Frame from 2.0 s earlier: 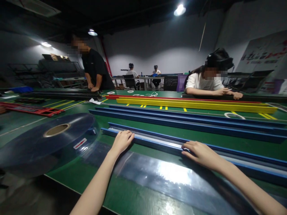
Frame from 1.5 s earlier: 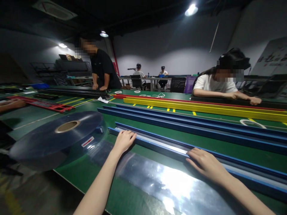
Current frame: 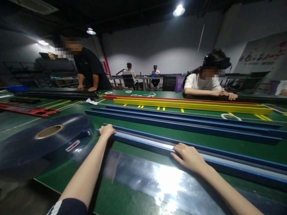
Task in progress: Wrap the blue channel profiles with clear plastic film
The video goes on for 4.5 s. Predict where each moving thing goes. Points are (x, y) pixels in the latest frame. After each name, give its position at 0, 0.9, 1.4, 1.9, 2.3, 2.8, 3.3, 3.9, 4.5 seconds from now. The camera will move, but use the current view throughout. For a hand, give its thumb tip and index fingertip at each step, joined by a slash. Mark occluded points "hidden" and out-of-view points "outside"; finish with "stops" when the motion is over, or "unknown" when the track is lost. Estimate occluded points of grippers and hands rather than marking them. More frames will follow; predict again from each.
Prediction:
blue channel profile: (196, 155) (196, 155) (195, 155) (197, 156) (196, 155) (195, 153) (194, 149) (192, 145) (183, 140)
left hand: (115, 132)/(112, 131) (111, 129)/(110, 131) (113, 131)/(112, 131) (125, 127)/(126, 125) (199, 164)/(193, 144) (199, 160)/(191, 141) (183, 150)/(179, 135) (174, 144)/(173, 132) (155, 136)/(156, 125)
right hand: (173, 153)/(175, 155) (173, 153)/(174, 153) (172, 152)/(174, 154) (173, 153)/(171, 151) (207, 149)/(204, 144) (234, 167)/(230, 151) (214, 158)/(213, 143) (225, 157)/(225, 143) (197, 147)/(198, 136)

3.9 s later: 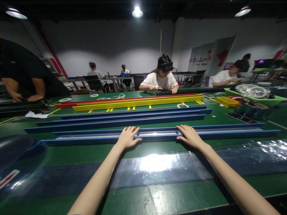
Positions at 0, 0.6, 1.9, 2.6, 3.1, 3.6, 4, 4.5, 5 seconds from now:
blue channel profile: (156, 136) (148, 133) (131, 126) (131, 127) (134, 127) (136, 124) (137, 121) stops
left hand: (141, 139)/(140, 129) (125, 136)/(125, 127) (101, 129)/(101, 121) (106, 131)/(101, 125) (108, 124)/(95, 129) (106, 124)/(94, 125) (135, 111)/(136, 109) (142, 114)/(140, 109) (143, 112)/(139, 110)
right hand: (177, 137)/(177, 127) (159, 136)/(160, 126) (170, 125)/(168, 119) (171, 124)/(168, 118) (171, 125)/(168, 118) (171, 126)/(167, 118) (161, 109)/(161, 108) (153, 111)/(155, 108) (153, 109)/(156, 109)

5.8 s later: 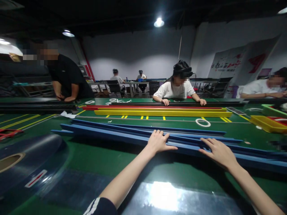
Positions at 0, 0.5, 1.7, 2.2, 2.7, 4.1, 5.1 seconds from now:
blue channel profile: (178, 145) (187, 162) (164, 149) (151, 143) (138, 144) (135, 144) (135, 144)
clear plastic film strip: (170, 198) (170, 198) (170, 198) (170, 198) (170, 198) (163, 199) (147, 136)
left hand: (177, 150)/(168, 134) (186, 171)/(174, 150) (162, 151)/(157, 139) (150, 147)/(147, 135) (124, 145)/(124, 136) (143, 186)/(144, 176) (125, 124)/(119, 121)
right hand: (199, 148)/(199, 139) (209, 168)/(209, 156) (179, 151)/(183, 142) (166, 147)/(172, 139) (159, 147)/(161, 138) (190, 196)/(191, 186) (186, 138)/(182, 134)

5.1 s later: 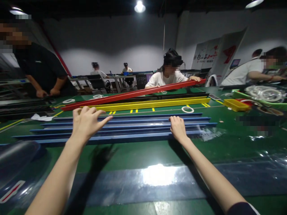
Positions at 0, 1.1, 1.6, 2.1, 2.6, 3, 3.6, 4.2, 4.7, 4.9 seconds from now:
clear plastic film strip: (137, 127) (138, 131) (138, 132) (138, 131) (139, 131) (142, 132) stops
left hand: (112, 118)/(105, 115) (107, 128)/(102, 125) (93, 126)/(85, 125) (112, 127)/(112, 124) (158, 142)/(160, 136) (155, 142)/(159, 136) (153, 141)/(154, 134) (151, 140)/(150, 133) (156, 143)/(159, 136) (157, 144)/(161, 137)
right hand: (173, 124)/(169, 121) (170, 138)/(171, 134) (171, 138)/(171, 134) (170, 137)/(170, 134) (169, 142)/(168, 133) (174, 141)/(173, 129) (190, 141)/(190, 130) (212, 131)/(217, 133) (208, 133)/(213, 135) (203, 135)/(208, 136)

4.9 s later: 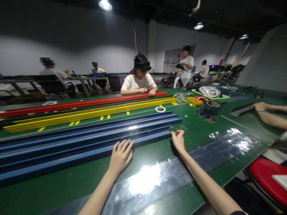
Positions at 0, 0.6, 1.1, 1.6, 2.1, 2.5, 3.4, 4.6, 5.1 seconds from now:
blue channel profile: (84, 157) (87, 157) (91, 155) (91, 155) (91, 154) (90, 154) (91, 154) (89, 155) (91, 152)
clear plastic film strip: (106, 146) (106, 146) (103, 147) (102, 147) (101, 147) (101, 147) (101, 147) (98, 148) (100, 146)
left hand: (131, 151)/(135, 142) (128, 149)/(128, 144) (130, 150)/(133, 142) (129, 150)/(131, 142) (128, 149)/(129, 142) (129, 150)/(131, 143) (129, 150)/(130, 143) (150, 144)/(152, 137) (151, 146)/(153, 138)
right hand: (173, 132)/(177, 132) (181, 127)/(181, 126) (175, 130)/(172, 128) (175, 130)/(171, 129) (174, 130)/(170, 130) (174, 130)/(169, 129) (171, 133)/(168, 131) unknown

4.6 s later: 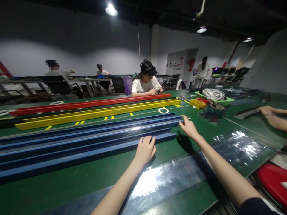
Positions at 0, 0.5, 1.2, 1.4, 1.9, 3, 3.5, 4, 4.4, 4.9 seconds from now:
left hand: (154, 145)/(155, 138) (155, 147)/(157, 139) (149, 144)/(152, 139) (150, 144)/(151, 138) (149, 143)/(150, 138) (149, 142)/(148, 142) stops

